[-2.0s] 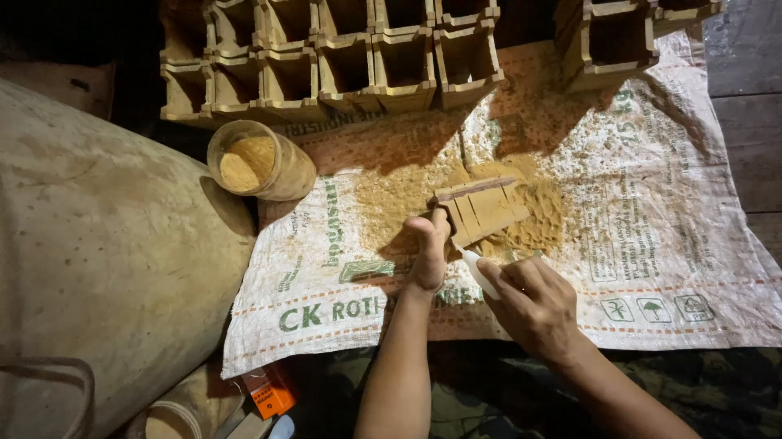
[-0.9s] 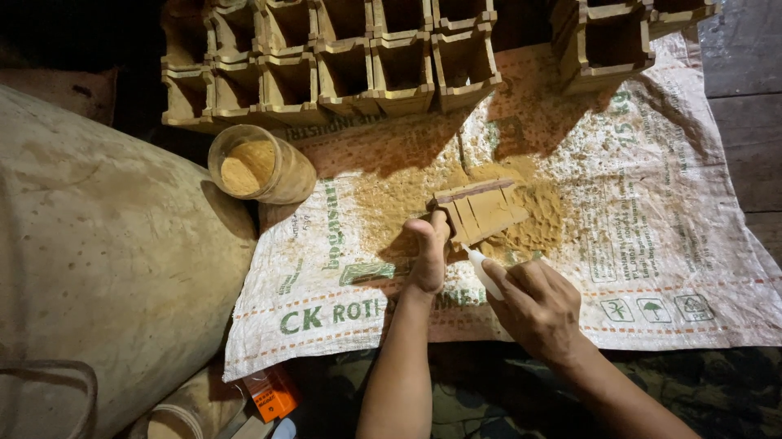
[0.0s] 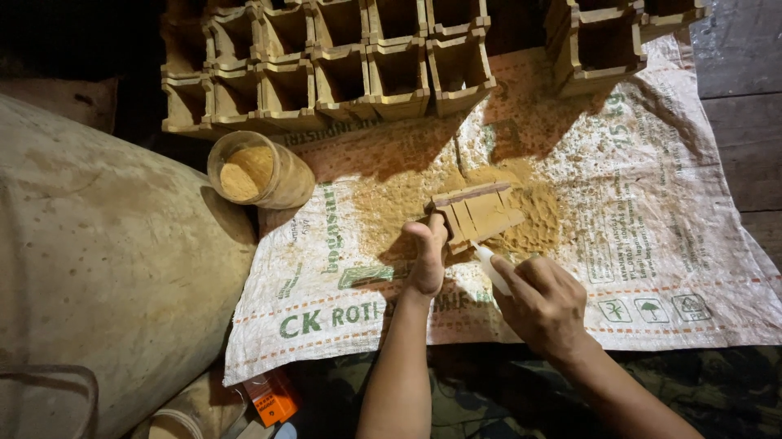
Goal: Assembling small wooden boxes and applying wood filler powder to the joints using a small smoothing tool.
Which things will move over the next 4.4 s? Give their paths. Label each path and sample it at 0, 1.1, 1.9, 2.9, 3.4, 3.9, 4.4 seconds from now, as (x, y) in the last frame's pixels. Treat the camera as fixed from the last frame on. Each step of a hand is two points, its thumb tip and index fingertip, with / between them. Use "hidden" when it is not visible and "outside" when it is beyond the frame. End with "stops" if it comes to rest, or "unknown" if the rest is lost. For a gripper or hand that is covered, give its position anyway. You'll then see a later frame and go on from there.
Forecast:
small wooden box: (477, 217) (474, 217) (472, 219) (471, 222) (430, 205) (396, 210) (457, 233)
small white glue bottle: (494, 270) (513, 263) (527, 254) (563, 232) (616, 246) (627, 239) (625, 235)
left hand: (403, 227)/(440, 196) (416, 229)/(439, 213) (409, 233)/(437, 213) (427, 235)/(441, 221) (433, 237)/(425, 240) (411, 222)/(394, 211) (446, 254)/(415, 235)
right hand: (502, 277)/(496, 267) (516, 268)/(514, 260) (526, 259)/(527, 251) (561, 244)/(573, 232) (602, 251)/(613, 239) (620, 236)/(626, 232) (691, 252)/(719, 234)

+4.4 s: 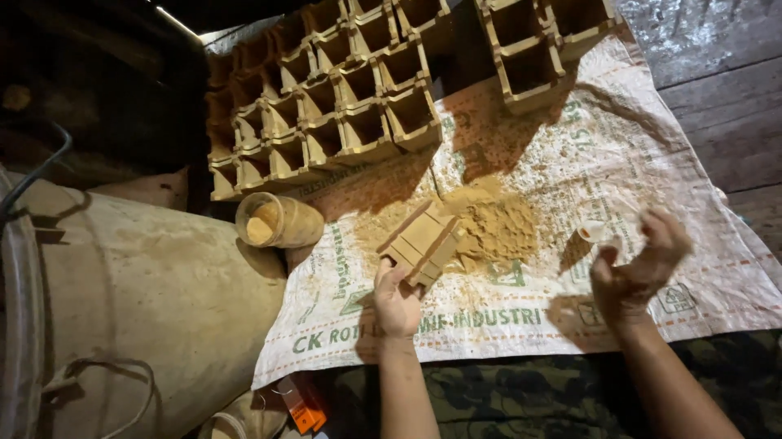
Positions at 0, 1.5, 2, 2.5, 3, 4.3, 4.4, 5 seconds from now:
small wooden box: (420, 246) (417, 248) (424, 250) (436, 250) (436, 251) (438, 258) stops
left hand: (404, 265)/(390, 252) (433, 274)/(416, 258) (437, 273)/(429, 253) (450, 276)/(447, 251) (450, 276)/(452, 252) (441, 282)/(414, 218) (436, 293)/(411, 218) (437, 291)/(408, 217)
right hand: (613, 237)/(630, 216) (513, 250)/(515, 240) (488, 251)/(491, 248) (471, 247)/(470, 246) (462, 248)/(463, 238) (471, 243)/(472, 228) stops

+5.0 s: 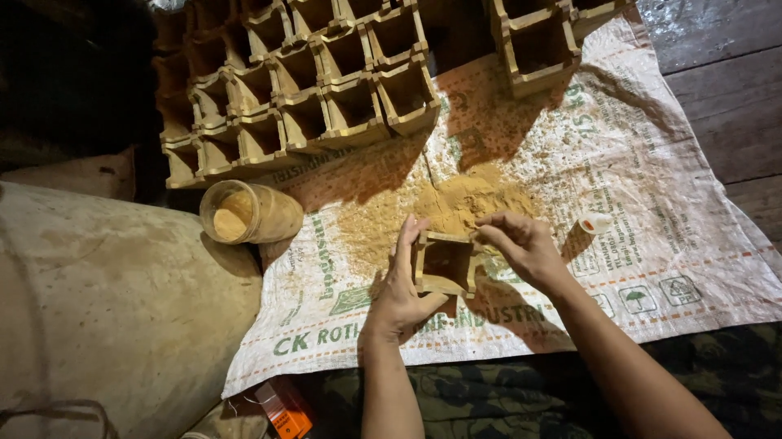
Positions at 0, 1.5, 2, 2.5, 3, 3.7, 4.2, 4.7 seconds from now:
left hand: (445, 298)/(411, 216) (461, 297)/(444, 253) (459, 289)/(438, 250) (464, 294)/(442, 250) (461, 301)/(423, 241) (464, 291)/(412, 231) (463, 288)/(412, 228) (463, 288)/(409, 225)
right hand: (480, 237)/(477, 225) (458, 258)/(459, 258) (459, 272)/(444, 264) (464, 269)/(439, 251) (510, 240)/(503, 237) (494, 270)/(493, 266) (483, 273)/(486, 269) (481, 258)/(479, 250)

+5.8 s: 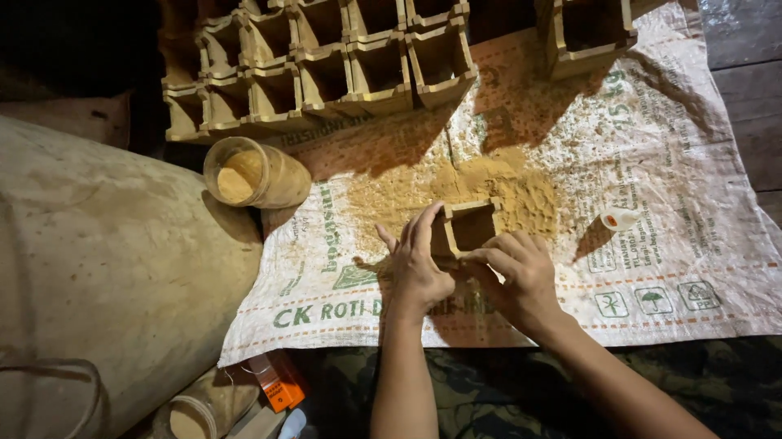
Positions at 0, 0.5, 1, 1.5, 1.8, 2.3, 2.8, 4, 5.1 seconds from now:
small wooden box: (468, 232) (467, 233) (466, 234) (465, 233) (465, 236) (469, 238) (463, 237) (466, 238) (479, 259)
small white glue bottle: (617, 219) (617, 219) (617, 219) (617, 219) (617, 219) (617, 219) (617, 219) (617, 219) (588, 222)
left hand: (449, 271)/(440, 203) (464, 267)/(437, 207) (459, 269)/(437, 207) (465, 266)/(435, 207) (477, 275)/(437, 205) (480, 277)/(439, 208) (450, 269)/(442, 205) (460, 265)/(440, 208) (499, 296)/(452, 228)
right hand: (467, 261)/(469, 262) (475, 272)/(469, 279) (482, 275)/(464, 266) (478, 274)/(460, 274) (528, 231)/(524, 223) (522, 223)/(525, 224) (455, 215)/(458, 217) (472, 250)/(451, 230) (572, 232)/(580, 209)

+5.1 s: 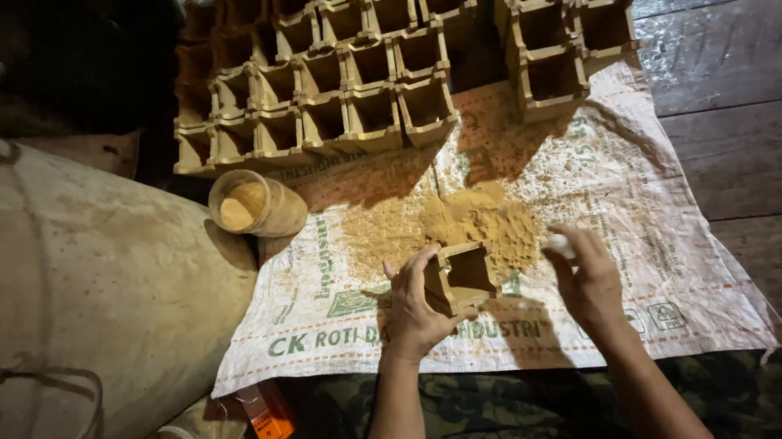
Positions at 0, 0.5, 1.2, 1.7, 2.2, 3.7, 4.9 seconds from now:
small white glue bottle: (561, 245) (478, 265) (472, 271) (469, 272) (468, 273) (514, 260) (535, 281)
left hand: (481, 312)/(436, 249) (476, 298)/(437, 247) (469, 298)/(434, 247) (474, 300)/(436, 245) (460, 289)/(434, 244) (477, 306)/(437, 245) (477, 299)/(430, 241)
right hand: (547, 254)/(552, 233) (493, 271)/(490, 260) (491, 270)/(485, 262) (484, 272)/(477, 266) (484, 276)/(475, 269) (519, 260)/(518, 254) (534, 288)/(541, 270)

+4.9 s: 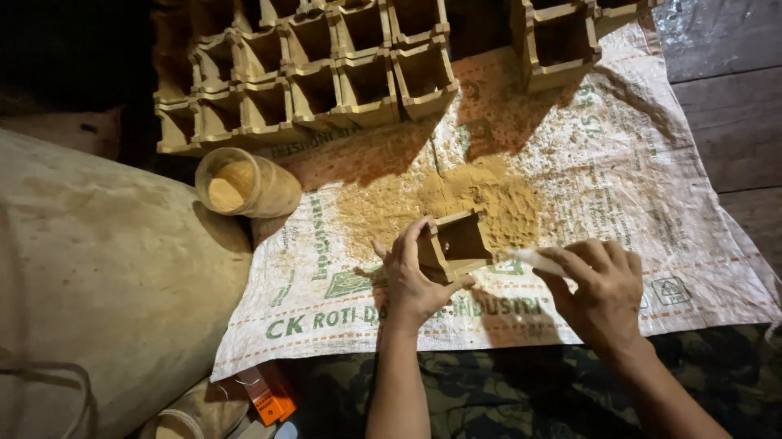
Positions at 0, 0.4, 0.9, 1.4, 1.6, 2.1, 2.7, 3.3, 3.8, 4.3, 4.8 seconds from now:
small wooden box: (455, 246) (455, 246) (454, 245) (454, 245) (455, 245) (456, 244) (455, 245) (448, 235) (386, 231) (398, 227) (454, 234)
small white glue bottle: (538, 261) (535, 270) (531, 270) (537, 267) (529, 270) (498, 275) (471, 279) (537, 246) (583, 242) stops
left hand: (477, 280)/(428, 221) (477, 279)/(428, 220) (482, 283)/(428, 217) (477, 279)/(427, 221) (476, 278)/(427, 221) (469, 278)/(428, 220) (446, 274)/(428, 216) (465, 268)/(407, 217) (330, 246)/(355, 218) (348, 234)/(362, 235) (420, 261)/(395, 195)
right hand: (535, 268)/(544, 248) (531, 272)/(535, 261) (538, 268)/(532, 267) (541, 267)/(541, 260) (537, 270)/(537, 261) (507, 274)/(510, 264) (486, 274)/(485, 270) (531, 255)/(542, 239) (572, 247)/(570, 231) (601, 249)/(611, 216) (456, 257)/(471, 253)

